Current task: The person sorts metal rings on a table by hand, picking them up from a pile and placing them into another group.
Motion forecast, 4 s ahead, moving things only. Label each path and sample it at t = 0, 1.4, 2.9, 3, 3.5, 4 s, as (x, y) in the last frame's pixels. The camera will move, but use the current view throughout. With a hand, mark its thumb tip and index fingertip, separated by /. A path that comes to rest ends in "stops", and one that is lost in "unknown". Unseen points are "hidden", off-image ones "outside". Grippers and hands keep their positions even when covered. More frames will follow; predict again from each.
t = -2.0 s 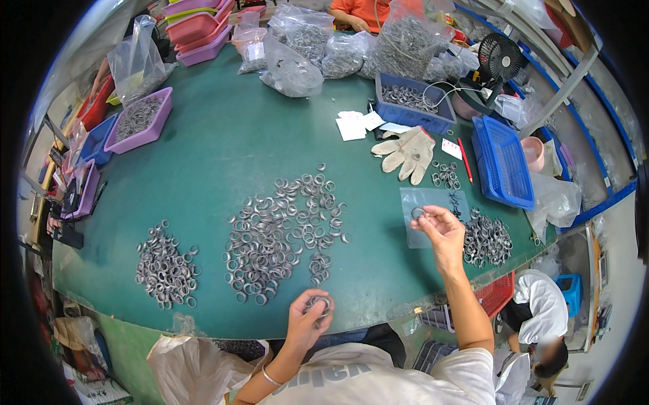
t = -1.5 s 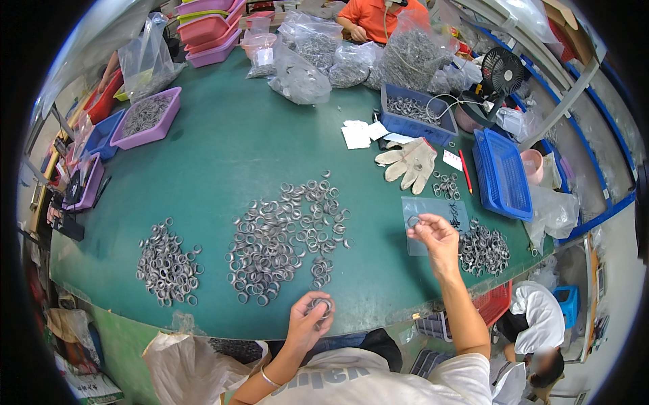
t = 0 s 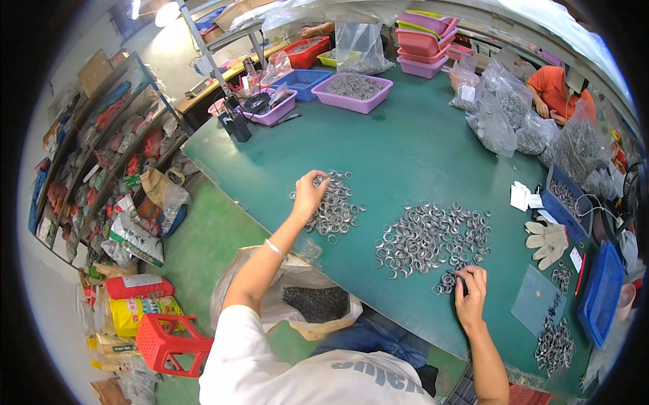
left hand: (329, 182)/(326, 176) (353, 223)/(346, 202) (375, 317)/(381, 303) (377, 318)/(385, 303) (409, 305)/(423, 304) (417, 302)/(428, 301)
right hand: (460, 281)/(459, 275) (449, 282)/(459, 266) (416, 283)/(419, 272) (426, 283)/(430, 275) (422, 305)/(421, 301) (454, 287)/(457, 283)

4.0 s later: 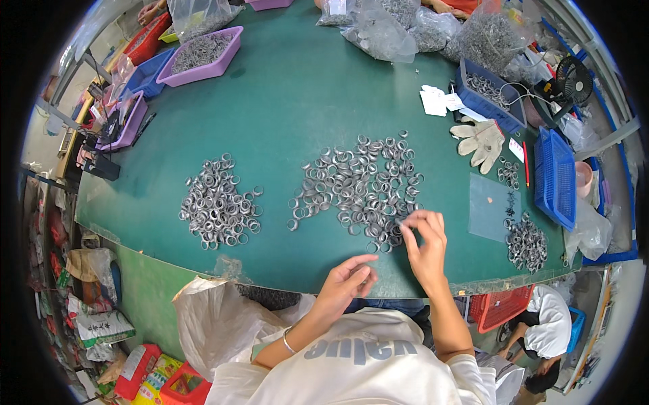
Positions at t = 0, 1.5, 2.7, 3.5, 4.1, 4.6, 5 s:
right hand: (398, 234)/(400, 229) (394, 262)/(390, 255) (410, 228)/(413, 224) (399, 261)/(395, 257) (410, 245)/(403, 244) (394, 233)/(397, 230) (396, 234)/(399, 228)

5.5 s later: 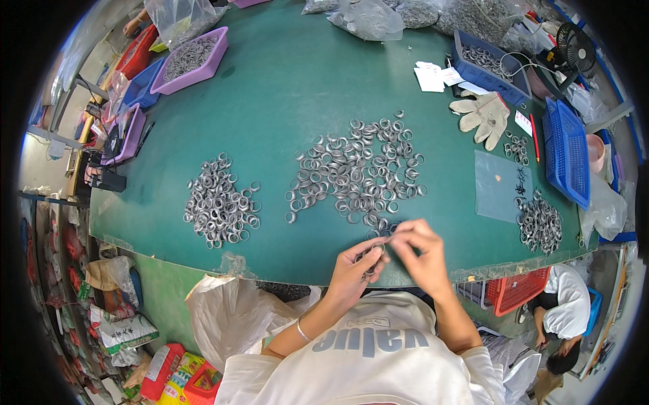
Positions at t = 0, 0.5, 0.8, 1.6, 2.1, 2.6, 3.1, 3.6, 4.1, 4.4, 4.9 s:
handful of metal rings: (367, 267) (364, 267) (369, 265) (248, 210) hidden hidden hidden hidden hidden hidden hidden
left hand: (377, 247)/(386, 240) (367, 250)/(380, 240) (372, 245)/(381, 240) (265, 215)/(263, 205) (298, 233)/(292, 214) (390, 264)/(403, 256) (381, 253)/(396, 270) (392, 257)/(402, 248) (388, 253)/(398, 249) (388, 264)/(400, 263) (396, 259)/(404, 250)
right hand: (395, 246)/(393, 238) (393, 236)/(389, 236) (391, 249)/(393, 241) (408, 225)/(407, 217) (418, 237)/(418, 222) (426, 199)/(426, 193) (427, 227)/(430, 216) (402, 260)/(399, 257) (409, 248)/(409, 241) (405, 223)/(404, 213) (395, 267)/(393, 254)

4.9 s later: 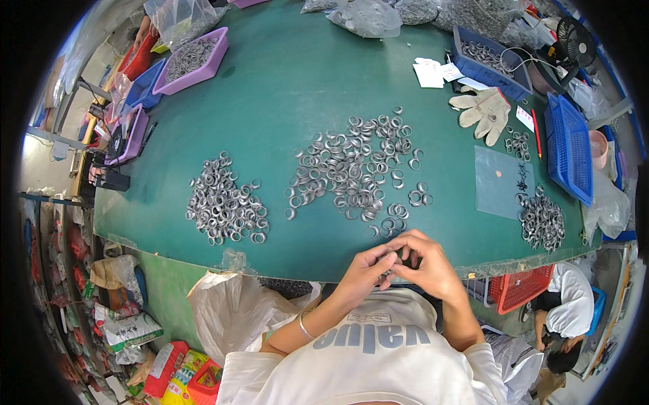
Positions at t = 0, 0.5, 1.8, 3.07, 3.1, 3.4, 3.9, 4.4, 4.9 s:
handful of metal rings: (383, 273) (376, 261) (381, 270) (379, 267) (379, 267) (379, 274) (371, 272) (370, 256) (368, 259)
metal ring: hidden hidden hidden hidden hidden hidden (395, 221) (391, 245) (394, 249)
left hand: (395, 255)/(404, 246) (387, 256)/(395, 244) (388, 247)/(400, 249) (380, 248)/(392, 255) (378, 245)/(391, 254) (382, 245)/(395, 264) (381, 254)/(390, 249) (393, 256)/(389, 235) (393, 262)/(390, 237)
right hand: (393, 263)/(391, 250) (397, 232)/(396, 226) (395, 259)/(397, 257) (402, 247)/(400, 244) (401, 248)/(399, 246) (395, 256)/(389, 249) (397, 228)/(396, 218) (395, 249)/(395, 237) (398, 253)/(396, 244)

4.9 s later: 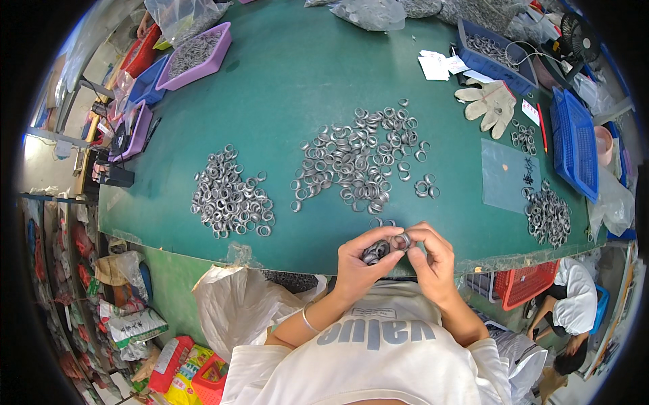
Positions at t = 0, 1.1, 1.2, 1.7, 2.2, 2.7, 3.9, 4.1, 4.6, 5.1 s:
handful of metal rings: (375, 252) (371, 254) (372, 254) (366, 260) (366, 264) (372, 265) (378, 262) (389, 258) (377, 259) (377, 264)
metal ring: (402, 242) (392, 260) (393, 259) hidden hidden hidden hidden hidden hidden hidden
left hand: (400, 255)/(397, 230) (396, 252)/(398, 243) (396, 252)/(397, 241) (372, 240)/(382, 238) (369, 244)/(379, 241) (380, 248)/(390, 241) (387, 241)/(396, 234) (393, 238)/(403, 233) (384, 244)/(395, 239) (386, 247)/(394, 242)
right hand: (406, 246)/(404, 236) (400, 268)/(392, 258) (399, 266)/(393, 257) (488, 116)/(486, 110) (438, 180)/(435, 165) (425, 197)/(425, 191) (427, 213)/(425, 206) (403, 241)/(399, 235) (437, 205)/(439, 198) (429, 200)/(432, 196)

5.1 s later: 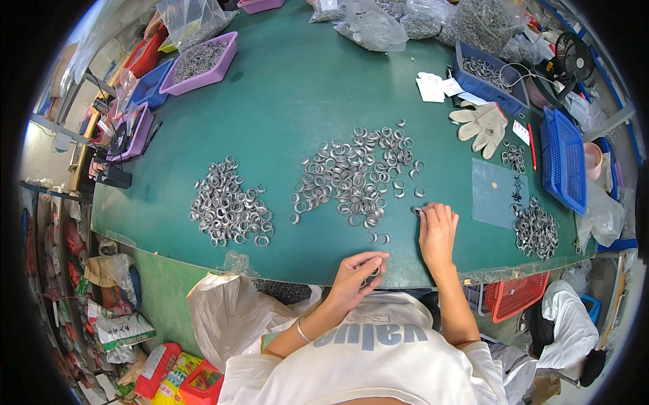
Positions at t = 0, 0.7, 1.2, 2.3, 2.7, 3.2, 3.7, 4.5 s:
handful of metal rings: (370, 275) (362, 273) (367, 268) (209, 201) hidden hidden hidden hidden
compact pile of metal rings: (229, 205) (229, 205) (229, 205) (229, 205) (229, 205) (224, 208) (219, 202) (209, 197)
large loose pile of metal rings: (355, 172) (355, 172) (355, 172) (361, 169) (366, 163) (371, 170) stops
left hand: (379, 260)/(387, 255) (370, 258)/(376, 250) (368, 248)/(380, 248) (221, 197)/(218, 190) (219, 192)/(210, 188) (213, 216)/(193, 211) (223, 210)/(204, 206) (203, 208)/(186, 202)
right hand: (421, 216)/(424, 212) (387, 249)/(384, 236) (387, 246)/(382, 243) (312, 221)/(305, 209) (360, 212)/(355, 200) (298, 227)/(293, 191) (247, 240)/(242, 193) (268, 198)/(257, 162)

